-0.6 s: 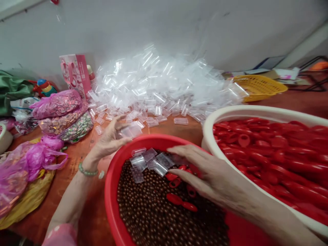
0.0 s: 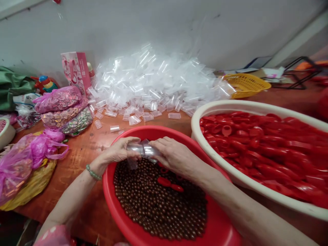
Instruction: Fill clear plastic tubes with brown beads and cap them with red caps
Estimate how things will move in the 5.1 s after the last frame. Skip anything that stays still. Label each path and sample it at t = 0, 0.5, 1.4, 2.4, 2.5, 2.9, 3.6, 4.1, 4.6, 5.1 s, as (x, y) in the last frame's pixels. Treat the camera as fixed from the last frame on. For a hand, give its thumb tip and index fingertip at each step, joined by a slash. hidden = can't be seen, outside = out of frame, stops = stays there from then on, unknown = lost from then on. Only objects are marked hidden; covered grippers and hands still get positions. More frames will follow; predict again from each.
clear plastic tube: (133, 163) (133, 163) (133, 162) (138, 187) (135, 183) (133, 183) (135, 185) (141, 194) (143, 189) (137, 178)
red plastic flip cap: (170, 184) (170, 184) (170, 184) (170, 184) (170, 184) (170, 184) (170, 184) (170, 184) (165, 184) (160, 180)
left hand: (141, 156)/(142, 140) (133, 144)/(140, 137) (127, 185)/(137, 179) (143, 198)/(143, 173) (139, 195)/(142, 176) (138, 192)/(141, 186) (141, 196)/(146, 188) (142, 203)/(149, 196) (144, 195)/(150, 193) (141, 183)/(144, 180)
right hand: (153, 154)/(150, 149) (145, 149)/(143, 141) (154, 198)/(150, 205) (138, 200)/(132, 195) (141, 195)/(135, 192) (146, 217)/(140, 214) (136, 182)/(128, 183) (160, 188)/(156, 189) (170, 187)/(165, 184) (163, 185)/(162, 184)

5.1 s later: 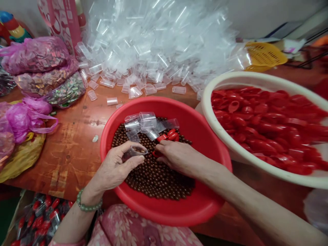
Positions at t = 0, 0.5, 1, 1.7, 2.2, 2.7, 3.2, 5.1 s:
clear plastic tube: (136, 151) (135, 157) (131, 155) (136, 156) (138, 165) (138, 165) (133, 162) hidden
red plastic flip cap: (156, 152) (160, 148) (158, 160) (159, 156) (133, 165) (127, 162) (118, 157) hidden
left hand: (145, 157)/(147, 153) (149, 164)/(149, 157) (147, 157)/(141, 150) (150, 160)/(150, 154) (159, 171)/(161, 162) (154, 172)/(162, 156) (142, 163)/(145, 168) unknown
right hand: (159, 157)/(158, 155) (166, 137)/(166, 129) (169, 156)/(165, 147) (158, 154)/(157, 152) (144, 156)/(144, 156) (144, 156)/(147, 157) (132, 178)/(139, 153) (150, 150)/(151, 150)

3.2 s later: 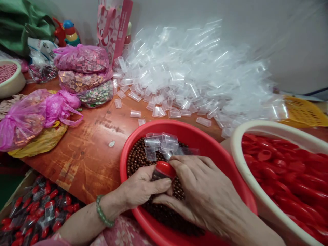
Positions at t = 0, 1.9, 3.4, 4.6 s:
clear plastic tube: hidden (171, 157) (152, 168) (162, 173)
right hand: (155, 192)/(165, 170) (171, 170)/(170, 171) (152, 176)/(146, 164) (189, 166)/(182, 164)

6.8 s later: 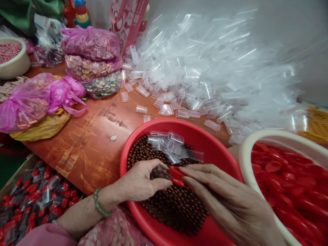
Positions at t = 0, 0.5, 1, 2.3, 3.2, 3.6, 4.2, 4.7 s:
clear plastic tube: (160, 173) (161, 174) (163, 174) (158, 184) (162, 180) (161, 181) (99, 140) (111, 144)
red plastic flip cap: (177, 176) (178, 178) (184, 176) (163, 167) (163, 167) (162, 172) (103, 133) (119, 143)
clear plastic tube: hidden hidden hidden hidden hidden hidden (177, 154) (170, 159)
left hand: (174, 185)/(173, 180) (172, 184)/(172, 181) (177, 188)/(175, 181) (174, 168)/(167, 179) (182, 180)/(182, 181) (180, 182)/(177, 187) (111, 138)/(106, 129) (151, 165)/(156, 162)
right hand: (189, 181)/(180, 176) (188, 181)/(174, 177) (197, 181)/(189, 173) (168, 183)/(161, 171) (153, 180)/(162, 151) (152, 181)/(154, 156) (175, 158)/(176, 155) (173, 164)/(175, 160)

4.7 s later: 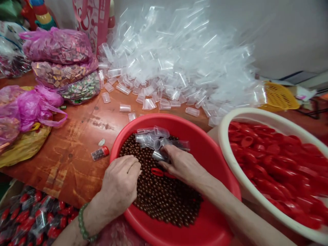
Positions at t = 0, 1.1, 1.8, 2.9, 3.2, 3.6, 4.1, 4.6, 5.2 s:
clear plastic tube: (160, 156) (164, 159) hidden (148, 173) (145, 169) (151, 174) (151, 179) (149, 179) (148, 178)
red plastic flip cap: (163, 174) (163, 174) (163, 174) (163, 174) (163, 174) (168, 173) (176, 171) (162, 167) (158, 176)
left hand: (140, 170)/(144, 166) (139, 170)/(143, 172) (135, 167)/(142, 162) (159, 179)/(159, 156) (159, 178)/(160, 171) (162, 183)/(162, 181) (161, 188)/(162, 187) (160, 187)/(162, 184) (158, 186)/(162, 188)
right hand: (164, 160)/(164, 155) (162, 163)/(162, 159) (142, 173)/(135, 171) (154, 177)/(149, 176) (156, 182)/(150, 177) (150, 194)/(136, 185) (177, 180)/(161, 163) (180, 180)/(164, 162) (170, 178)/(156, 170)

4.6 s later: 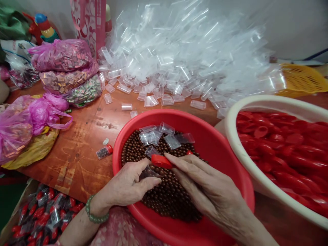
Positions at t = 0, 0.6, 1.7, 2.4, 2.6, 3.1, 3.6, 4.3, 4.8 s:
clear plastic tube: (149, 173) (149, 172) (142, 165) (139, 163) (136, 161) (141, 166) (137, 169) (140, 166) (142, 175)
red plastic flip cap: (162, 161) (159, 171) (157, 167) (162, 163) (157, 163) (162, 153) (146, 160) (151, 160) (148, 158)
left hand: (160, 180)/(163, 178) (158, 179)/(162, 181) (160, 169)/(158, 166) (153, 165)/(153, 163) (153, 164)/(152, 162) (157, 171)/(154, 168) (155, 176)/(149, 179) (157, 170)/(150, 182) (138, 144)/(162, 172)
right hand: (178, 172)/(161, 155) (169, 170)/(156, 164) (161, 164)/(161, 169) (158, 168)/(151, 152) (156, 169)/(146, 151) (160, 156)/(154, 145) (145, 164)/(135, 156) (142, 177)/(138, 157) (142, 175)/(135, 151)

